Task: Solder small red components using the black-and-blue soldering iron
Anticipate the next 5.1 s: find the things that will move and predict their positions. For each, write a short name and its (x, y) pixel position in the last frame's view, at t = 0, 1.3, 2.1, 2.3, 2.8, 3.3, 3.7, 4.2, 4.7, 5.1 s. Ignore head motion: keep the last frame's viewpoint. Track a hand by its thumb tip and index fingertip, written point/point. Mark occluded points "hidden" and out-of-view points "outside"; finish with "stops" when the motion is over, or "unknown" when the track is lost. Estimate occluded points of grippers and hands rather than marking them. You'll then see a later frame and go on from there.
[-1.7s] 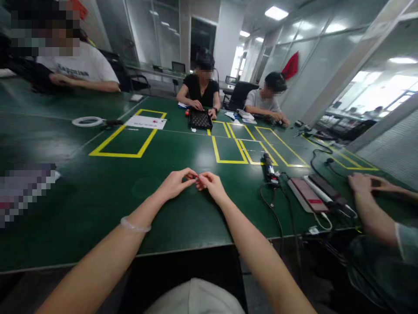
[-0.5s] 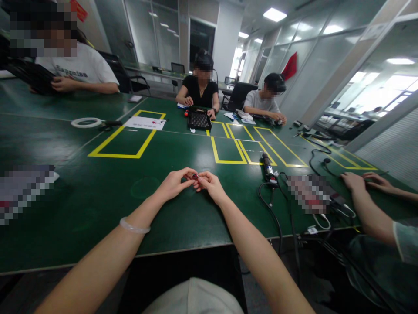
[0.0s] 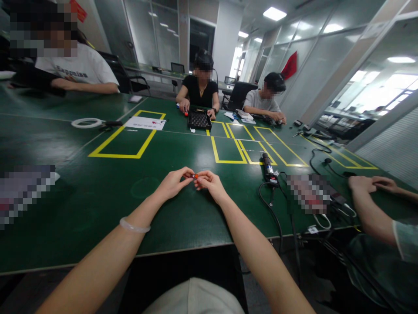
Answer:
black-and-blue soldering iron: (268, 169) (268, 169) (260, 169) (247, 171) (181, 189) (175, 193) stops
small red component: (195, 176) (195, 176) (195, 176) (194, 174) (190, 168) (189, 169) (195, 177) (190, 196) (186, 206) (185, 207)
left hand: (194, 179)/(196, 176) (195, 180)/(195, 180) (194, 180)/(195, 179) (194, 178)/(195, 177) (189, 172)/(191, 169) (188, 173)/(189, 170) (193, 181)/(194, 178) (189, 182)/(195, 176) (191, 184)/(195, 180) (191, 184)/(196, 180)
right hand: (198, 178)/(197, 176) (222, 165)/(221, 164) (256, 173)/(257, 168) (242, 178)/(242, 173) (176, 202)/(178, 193) (192, 186)/(191, 184) (198, 184)/(196, 177) (194, 198)/(193, 195) (189, 209)/(189, 206) (186, 209)/(188, 205)

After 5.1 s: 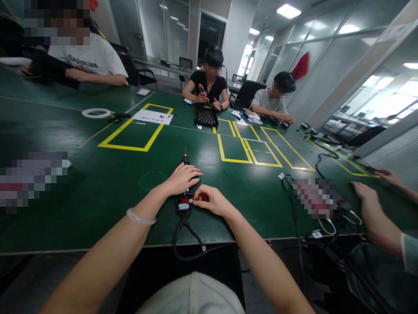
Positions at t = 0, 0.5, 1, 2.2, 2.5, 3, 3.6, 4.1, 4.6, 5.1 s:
black-and-blue soldering iron: (185, 187) (183, 186) (184, 183) (252, 166) (267, 167) (272, 166) stops
small red component: (192, 201) hidden hidden hidden hidden hidden (282, 175) (223, 167) (205, 178) (204, 174)
left hand: (198, 179)/(203, 176) (199, 180)/(203, 177) (197, 175)/(202, 168) (196, 168)/(199, 164) (197, 170)/(199, 167) (197, 171)/(200, 168) (197, 172)/(200, 169) (200, 174)/(203, 169) (205, 181)/(205, 177) (204, 177)/(205, 173)
right hand: (193, 204)/(195, 201) (188, 209)/(188, 202) (173, 215)/(179, 189) (255, 180)/(251, 170) (271, 179)/(267, 170) (280, 179)/(275, 171) (285, 175)/(282, 171) (226, 163)/(225, 164) (207, 174)/(207, 175) (206, 176)/(206, 174)

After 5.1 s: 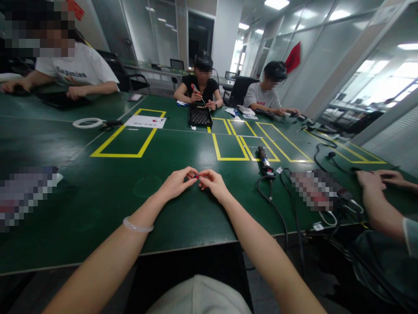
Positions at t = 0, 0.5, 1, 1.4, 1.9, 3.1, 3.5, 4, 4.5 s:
black-and-blue soldering iron: (265, 162) (265, 162) (265, 162) (265, 162) (265, 162) (255, 163) (224, 173) (185, 183) (187, 187)
left hand: (198, 180)/(199, 175) (198, 180)/(200, 178) (197, 180)/(200, 173) (199, 180)/(200, 176) (199, 180)/(200, 178) (194, 178)/(196, 177) (194, 177)/(195, 175) (191, 172)/(193, 170) (196, 179)/(197, 176)
right hand: (199, 178)/(199, 175) (200, 176)/(201, 174) (200, 176)/(200, 176) (202, 172)/(200, 180) (200, 176)/(201, 178) (253, 170)/(255, 161) (221, 182)/(220, 174) (178, 197)/(182, 188) (200, 177)/(201, 174)

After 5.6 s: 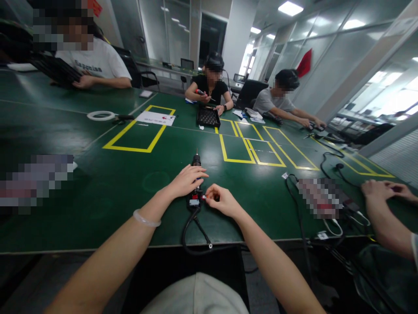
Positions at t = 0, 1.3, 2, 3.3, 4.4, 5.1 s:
black-and-blue soldering iron: (195, 184) (193, 185) (209, 173) (285, 174) stops
small red component: (205, 197) hidden hidden hidden (210, 178) (209, 178)
left hand: (202, 180)/(208, 178) (206, 176)/(211, 175) (194, 163)/(201, 163) (200, 168)/(204, 169) (206, 182)/(209, 174) (207, 180)/(210, 178)
right hand: (207, 201)/(206, 198) (186, 209)/(196, 188) (214, 195)/(209, 181) (293, 183)/(290, 177) (210, 180)/(211, 175) (209, 182)/(211, 178)

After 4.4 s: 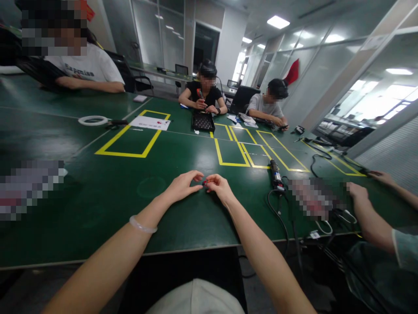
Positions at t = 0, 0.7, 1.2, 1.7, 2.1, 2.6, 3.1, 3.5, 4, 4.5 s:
black-and-blue soldering iron: (276, 176) (276, 176) (276, 176) (276, 176) (276, 176) (274, 174) (261, 174) (222, 179) (191, 189) (192, 189)
small red component: (206, 182) (205, 182) (206, 183) (206, 181) (201, 179) (201, 178) (200, 176) (198, 174) (194, 168) (199, 171)
left hand: (202, 186)/(204, 178) (203, 184)/(206, 182) (206, 186)/(208, 182) (205, 183)/(207, 182) (200, 181)/(202, 179) (199, 181)/(201, 178) (198, 179)/(200, 176) (199, 177)/(200, 174) (193, 171)/(195, 167) (196, 173)/(199, 171)
right hand: (206, 184)/(207, 179) (205, 186)/(207, 182) (208, 182)/(209, 183) (209, 180)/(208, 180) (249, 167)/(248, 164) (271, 178)/(276, 171) (258, 174)/(260, 169) (219, 180)/(217, 174) (190, 189)/(185, 181) (205, 179)/(203, 177)

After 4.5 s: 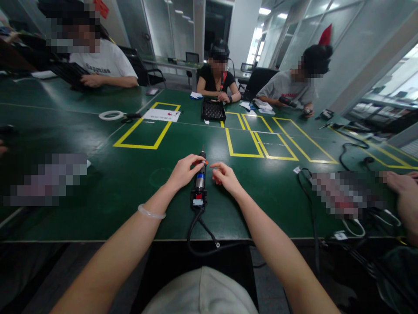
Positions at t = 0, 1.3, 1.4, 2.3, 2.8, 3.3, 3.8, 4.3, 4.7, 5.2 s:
black-and-blue soldering iron: (200, 180) (200, 180) (200, 180) (198, 181) (198, 182) (197, 181) (203, 176) (202, 172) (226, 169) (276, 164)
small red component: (206, 162) (205, 171) (205, 171) (208, 198) (205, 198) hidden hidden hidden hidden hidden
left hand: (203, 164)/(206, 162) (204, 173)/(206, 170) (203, 172)/(205, 169) (200, 176)/(204, 172) (201, 176)/(204, 173) (200, 176)/(205, 173) (201, 173)/(206, 170) (195, 166)/(201, 165) (196, 168)/(202, 167) (198, 170)/(203, 170)
right hand: (213, 171)/(210, 168) (207, 173)/(209, 168) (206, 176)/(208, 169) (211, 202)/(209, 201) (207, 201)/(207, 199) (185, 206)/(198, 187) (201, 194)/(208, 182) (201, 190)/(199, 173) (225, 185)/(224, 169) (272, 171)/(274, 160)

